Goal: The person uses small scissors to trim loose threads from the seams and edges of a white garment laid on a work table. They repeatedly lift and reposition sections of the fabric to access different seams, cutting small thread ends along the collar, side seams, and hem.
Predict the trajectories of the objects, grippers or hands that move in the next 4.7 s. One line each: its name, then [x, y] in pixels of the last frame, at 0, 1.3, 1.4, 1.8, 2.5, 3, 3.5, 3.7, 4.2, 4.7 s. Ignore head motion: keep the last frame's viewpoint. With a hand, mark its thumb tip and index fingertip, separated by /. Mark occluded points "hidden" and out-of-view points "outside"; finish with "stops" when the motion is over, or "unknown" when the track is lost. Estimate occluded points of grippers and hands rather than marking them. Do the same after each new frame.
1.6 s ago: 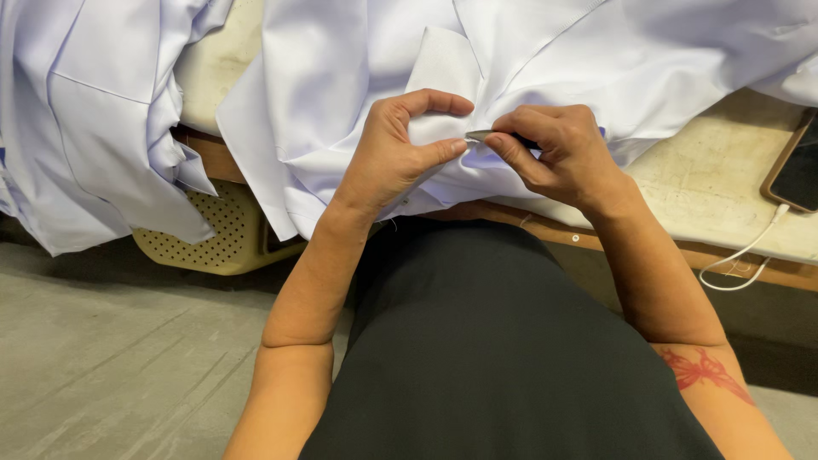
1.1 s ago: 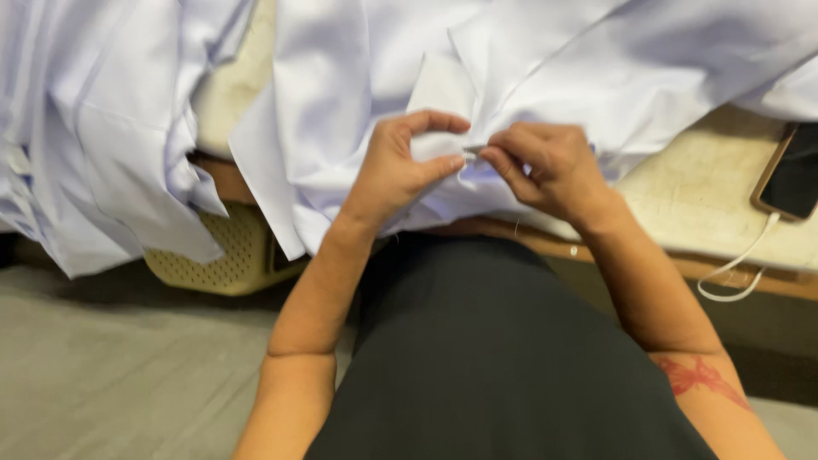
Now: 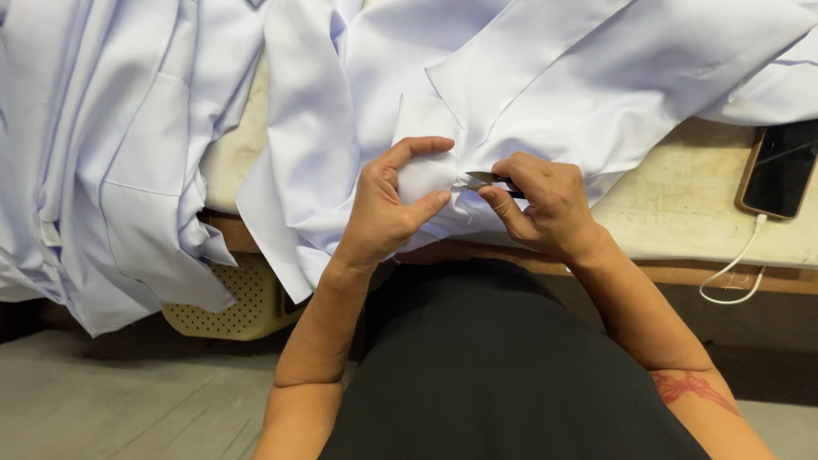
blue-handled thread snips: [496, 183] [574, 102] [551, 138] [462, 150] [573, 155] [598, 149] [622, 143] [572, 169] [537, 154] [490, 154]
white collared garment: [505, 121] [484, 122] [481, 121] [476, 120] [480, 123] [471, 128] [473, 127] stops
left hand: [450, 195]/[454, 147] [414, 178]/[421, 128] [403, 167]/[405, 119] [400, 163]/[393, 137] [410, 179]/[397, 116] [387, 157]/[359, 114] [530, 167]/[523, 156] [500, 146]/[490, 145] [458, 129]/[454, 143] [458, 136]/[459, 146]
right hand: [476, 188]/[494, 178] [535, 105]/[533, 126] [510, 132]/[513, 146] [432, 162]/[436, 163] [534, 166]/[580, 139] [562, 159]/[565, 159] [575, 140]/[587, 122] [541, 153]/[551, 139] [516, 156]/[535, 144] [481, 154]/[498, 146]

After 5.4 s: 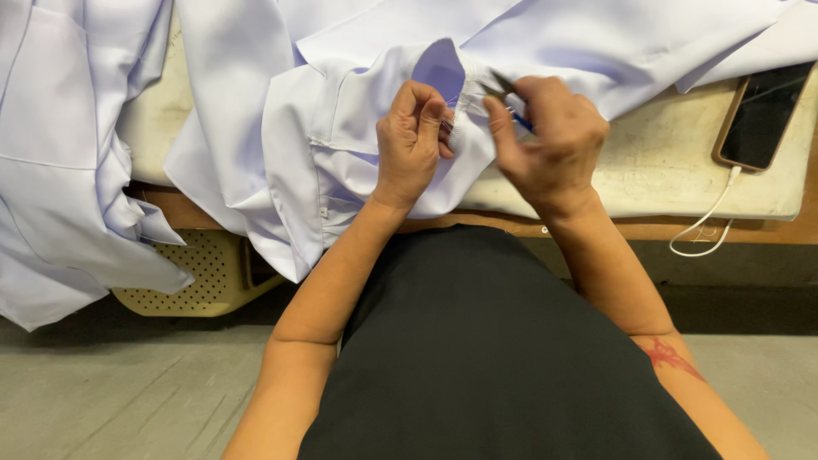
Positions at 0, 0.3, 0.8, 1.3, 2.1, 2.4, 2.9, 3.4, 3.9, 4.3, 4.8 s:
blue-handled thread snips: [511, 102] [518, 88] [564, 98] [515, 134] [456, 141] [464, 139] [468, 145] [519, 123] [496, 140] [532, 145] [540, 138]
left hand: [441, 96]/[443, 108] [455, 104]/[452, 114] [461, 119]/[455, 125] [434, 143]/[428, 148] [437, 130]/[428, 136] [436, 130]/[427, 136] [426, 128]/[417, 134] [476, 158]/[457, 101] [472, 141]/[469, 100] [475, 136]/[475, 105] [472, 134]/[475, 98]
right hand: [491, 97]/[517, 99] [483, 86]/[499, 54] [522, 118]/[530, 116] [490, 136]/[507, 113] [456, 147]/[472, 145] [462, 146]/[480, 145] [461, 149]/[480, 148] [497, 120]/[503, 115] [494, 132]/[491, 124] [487, 131]/[497, 128] [510, 133]/[532, 124]

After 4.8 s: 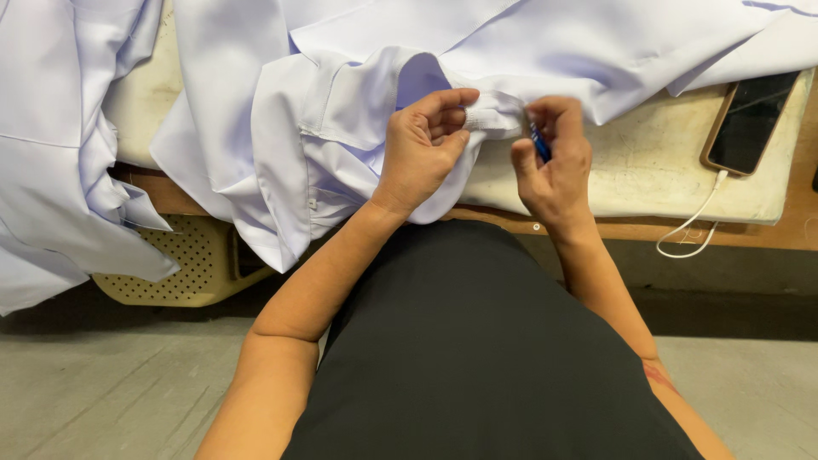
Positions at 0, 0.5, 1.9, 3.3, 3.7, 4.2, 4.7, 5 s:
blue-handled thread snips: [538, 138] [510, 141] [513, 93] [530, 113] [515, 108] [537, 112] [521, 138] [507, 140]
left hand: [470, 131]/[475, 94] [472, 131]/[478, 92] [446, 163]/[466, 91] [480, 144]/[458, 123] [450, 134]/[449, 130] [476, 125]/[495, 96] [451, 146]/[461, 119] [441, 153]/[442, 119]
right hand: [509, 131]/[531, 124] [489, 133]/[510, 132] [483, 116]/[486, 113] [511, 105]/[511, 100] [487, 116]/[491, 124] [506, 123]/[509, 133] [490, 135]/[503, 122] [477, 154]/[501, 127]

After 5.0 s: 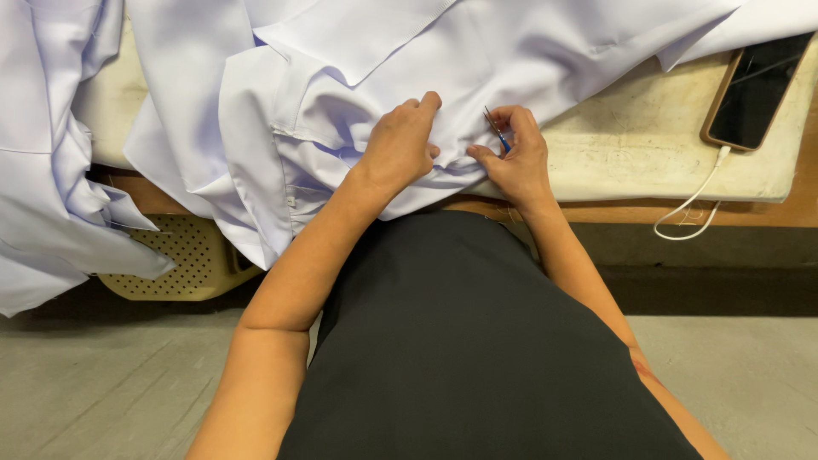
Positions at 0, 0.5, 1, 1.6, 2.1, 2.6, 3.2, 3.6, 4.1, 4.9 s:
blue-handled thread snips: [498, 132] [488, 116] [490, 105] [430, 112] [467, 92] [576, 17] outside outside hidden hidden
white collared garment: [428, 77] [429, 82] [421, 83] [426, 77] [427, 75] [427, 79] [434, 62] [445, 47] [411, 62] [415, 55]
left hand: [432, 149]/[431, 113] [420, 98]/[415, 105] [414, 133]/[415, 134] [391, 85]/[391, 89] [405, 160]/[410, 148] [356, 111]/[370, 66] outside/[242, 24] outside [255, 180]/[169, 131] [141, 57]/[100, 14]
right hand: [469, 148]/[492, 119] [484, 121]/[480, 117] [464, 113]/[465, 108] [417, 118]/[432, 108] [451, 97]/[470, 87] [587, 37]/[580, 6] outside outside outside outside

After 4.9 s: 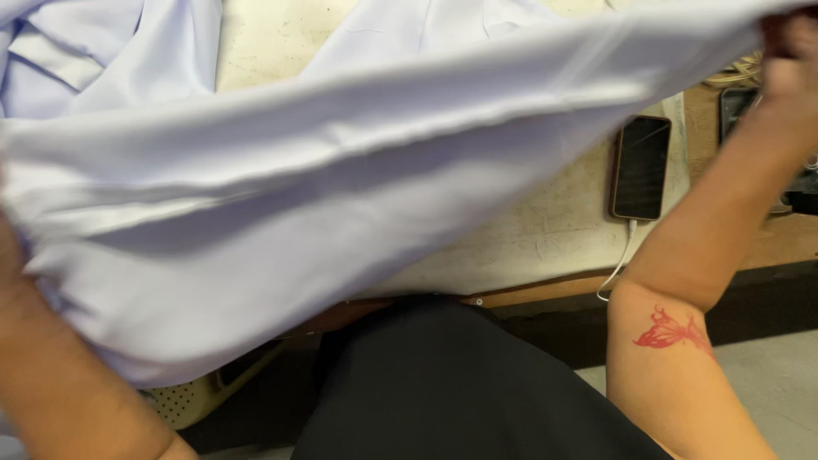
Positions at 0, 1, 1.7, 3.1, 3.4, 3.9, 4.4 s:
blue-handled thread snips: hidden [502, 173] [402, 137] [396, 149] [392, 148] [420, 123] [423, 141]
white collared garment: [345, 179] [342, 194] [342, 192] [336, 188] [336, 191] [341, 200] [354, 189]
left hand: [86, 216]/[45, 186] [355, 150]/[329, 130] [353, 121]/[347, 117] [360, 124]/[371, 136] [360, 133]/[372, 125] [375, 145]/[381, 139] [361, 111]/[354, 120]
right hand: [728, 69]/[769, 40] [509, 171]/[495, 154] [406, 134]/[402, 140] [378, 148]/[398, 155] [369, 149]/[384, 139] [394, 132]/[395, 143] [400, 133]/[410, 134]

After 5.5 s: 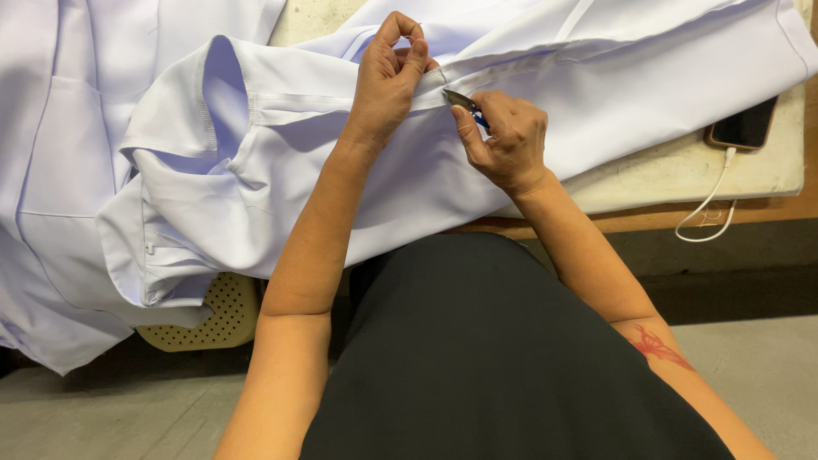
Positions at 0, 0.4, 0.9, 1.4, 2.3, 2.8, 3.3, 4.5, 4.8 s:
blue-handled thread snips: [469, 107] [476, 106] [472, 100] [473, 104] [498, 101] [488, 127] [476, 111] [483, 125] [464, 117]
left hand: [431, 36]/[425, 47] [425, 37]/[422, 46] [426, 37]/[423, 49] [424, 35]/[421, 44] [423, 110]/[435, 113] [428, 113]/[436, 120] [436, 125]/[436, 138] [449, 98]/[444, 107] [452, 100]/[441, 111]
right hand: [452, 105]/[470, 110] [459, 103]/[472, 103] [454, 98]/[469, 102] [458, 101]/[468, 107] [482, 104]/[480, 82] [469, 118]/[487, 132] [458, 108]/[459, 112] [469, 125]/[491, 130] [455, 121]/[487, 135]

